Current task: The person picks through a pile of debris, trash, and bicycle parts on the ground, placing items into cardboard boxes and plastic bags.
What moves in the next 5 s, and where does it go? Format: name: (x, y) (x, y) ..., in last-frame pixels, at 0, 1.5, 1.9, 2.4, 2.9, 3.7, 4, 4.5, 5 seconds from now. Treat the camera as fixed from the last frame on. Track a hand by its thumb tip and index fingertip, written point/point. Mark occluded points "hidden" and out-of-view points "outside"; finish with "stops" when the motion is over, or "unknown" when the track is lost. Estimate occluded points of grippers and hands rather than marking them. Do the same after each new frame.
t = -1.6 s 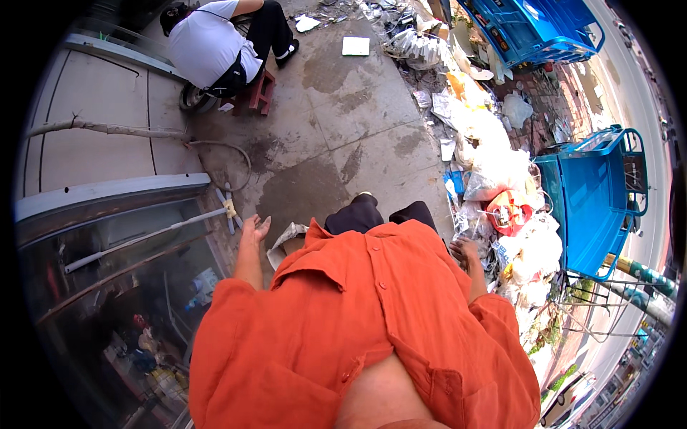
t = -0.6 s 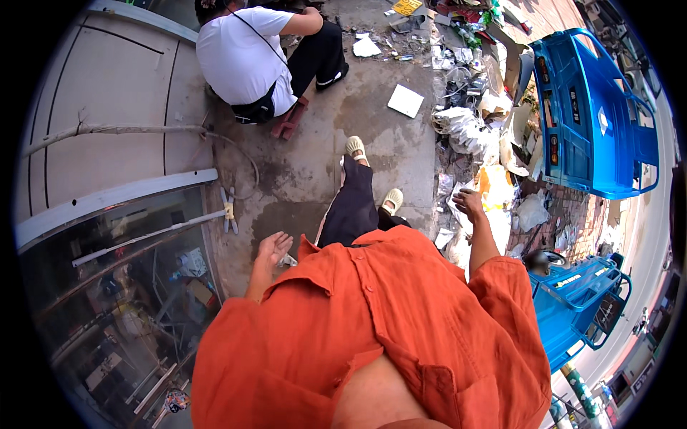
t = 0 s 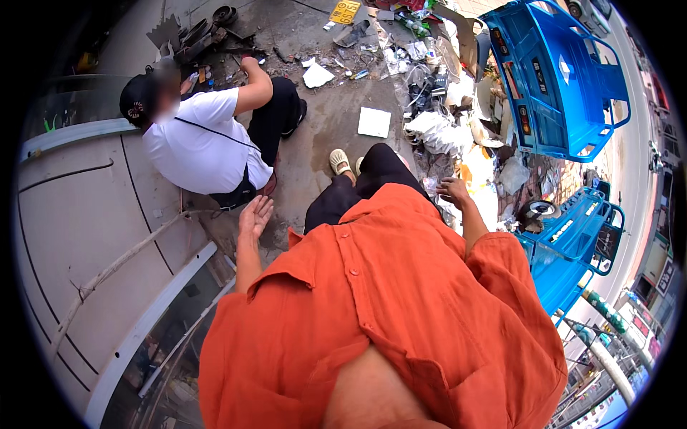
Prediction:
left hand: (258, 201)/(263, 197) (234, 36)/(238, 34) (189, 2)/(193, 6) (186, 0)/(188, 1) outside outside outside unknown
right hand: (444, 182)/(440, 179) outside outside outside outside unknown

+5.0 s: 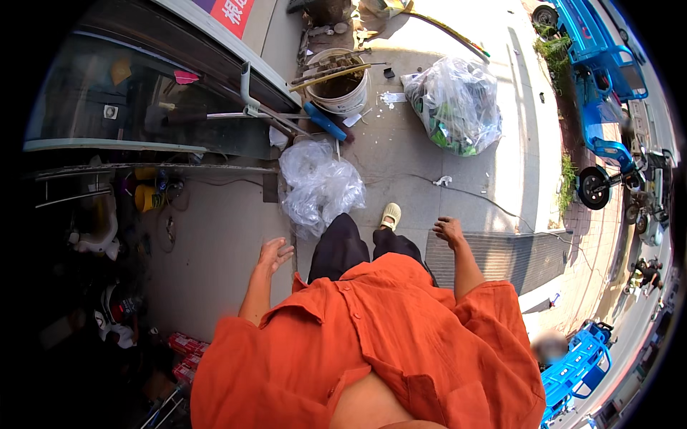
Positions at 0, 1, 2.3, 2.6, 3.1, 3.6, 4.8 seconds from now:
left hand: (284, 241)/(285, 238) (290, 173)/(293, 177) (302, 150)/(305, 156) (323, 133)/(327, 140) (354, 117)/(358, 125) (325, 88)/(329, 98) (345, 33)/(347, 35)
right hand: (440, 222)/(438, 219) (456, 161)/(453, 161) (415, 54)/(412, 58) (412, 36)/(410, 40) (383, 15)/(383, 19) (378, 24)/(378, 27) (381, 7)/(382, 10)

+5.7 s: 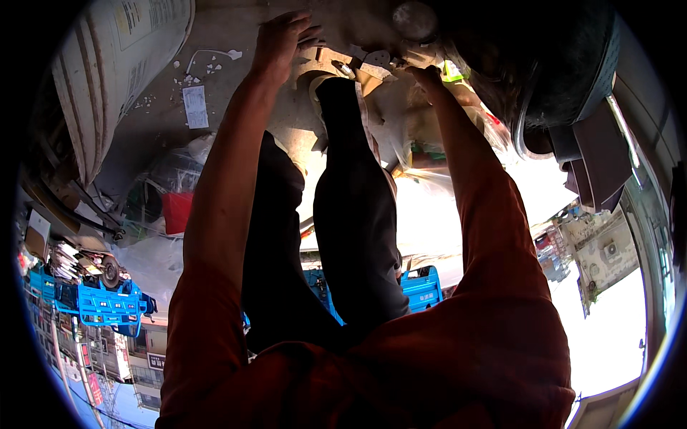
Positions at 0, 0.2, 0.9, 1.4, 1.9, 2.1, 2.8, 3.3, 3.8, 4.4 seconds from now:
round metal lid: (413, 20) (413, 20) (387, 7) (248, 35) (223, 122) (217, 124) (224, 112) (225, 116) (226, 117) (231, 114)
small clear zip bag: hidden hidden outside (230, 7) (224, 83) (215, 85) (225, 76) (223, 81) (223, 82) (229, 77)
left hand: (307, 20)/(309, 16) (342, 23)/(339, 24) outside (256, 20)/(254, 14) (229, 112)/(221, 97) (221, 112)/(211, 102) (228, 101)/(218, 93) (229, 104)/(216, 97) (232, 103)/(221, 98) (233, 102)/(231, 87)
right hand: (406, 66)/(421, 65) (380, 65)/(397, 56) (393, 13)/outside outside outside outside outside outside outside unknown

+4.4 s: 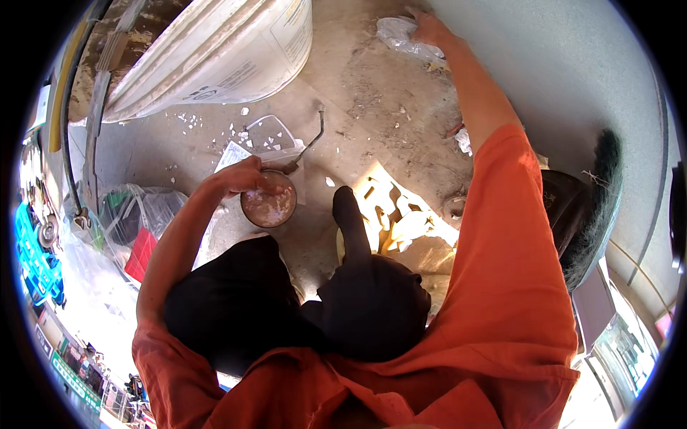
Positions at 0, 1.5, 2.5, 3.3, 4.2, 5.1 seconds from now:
round metal lid: (268, 199) (145, 295) (149, 356) (112, 341) (176, 355) hidden
small clear zip bag: (286, 162) (136, 262) hidden hidden hidden hidden
crumpled clear plastic wrapper: (403, 35) (253, 175) (66, 313) hidden hidden hidden
large clear plastic bag of trash: (114, 257) (114, 257) (131, 314) (134, 285) (145, 325) (119, 232)
left hand: (275, 189)/(279, 173) (134, 289)/(132, 258) (142, 348)/(135, 340) (107, 344)/(107, 333) (170, 355)/(160, 340) (155, 283)/(152, 267)
right hand: (411, 33)/(405, 9) (292, 137)/(286, 128) (53, 321)/(52, 315) (130, 257)/(135, 245) (99, 317)/(91, 311) (447, 117)/(453, 116)

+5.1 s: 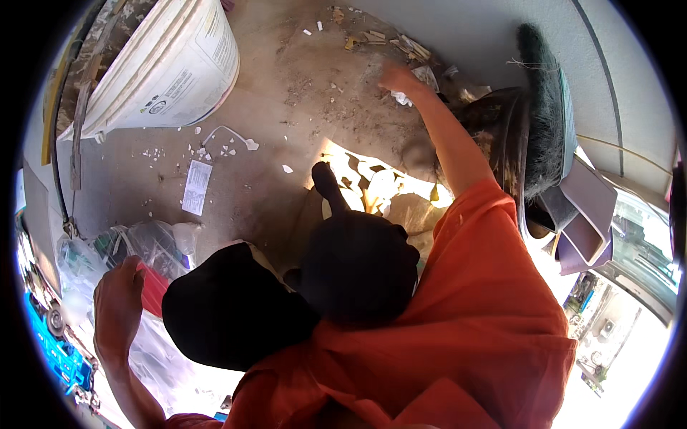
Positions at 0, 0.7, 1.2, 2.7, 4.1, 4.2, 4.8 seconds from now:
bunch of paper and cardboard scraps: (404, 98) (404, 98) (405, 96) (267, 122) (270, 125) (274, 124) (275, 139)
small black plastic piece: hidden (441, 98) (441, 98) hidden (419, 121) (408, 118) (268, 172)
left hand: (138, 274)/(135, 262) (254, 146)/(252, 134) (277, 164)/(273, 157) (272, 114)/(272, 117) (275, 115)/(276, 121) (279, 113)/(280, 119) (281, 123)/(286, 130)
right hand: (382, 80)/(388, 78) (394, 69)/(395, 63) (406, 111)/(419, 85) (383, 49)/(385, 44) (431, 108)/(427, 102) (425, 113)/(419, 103) (278, 144)/(278, 109)

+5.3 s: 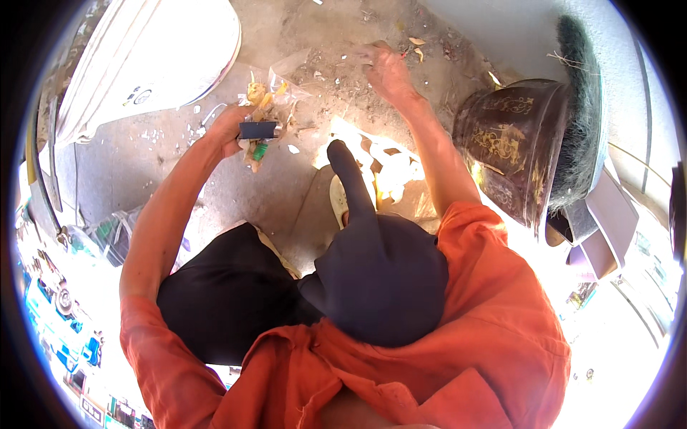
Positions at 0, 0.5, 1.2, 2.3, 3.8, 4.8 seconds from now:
bunch of paper and cardboard scraps: (262, 116) (264, 117) (273, 113) (109, 373) hidden hidden
small black plastic piece: (258, 130) (256, 133) (281, 129) (128, 395) hidden hidden
thin red stick: (404, 53) hidden hidden (117, 370) hidden hidden
white printed paper slip: (197, 170) (197, 170) (197, 170) (197, 170) (197, 170) (213, 159)
left hand: (265, 108)/(272, 113) (264, 113)/(271, 114) (270, 106)/(276, 106) (109, 386)/(94, 353) (189, 227)/(178, 203) (215, 167)/(214, 155)
right hand: (358, 69)/(357, 56) (412, 57)/(416, 52) (302, 98)/(296, 94) (255, 137)/(250, 131) (271, 145)/(267, 139) (410, 176)/(411, 155)

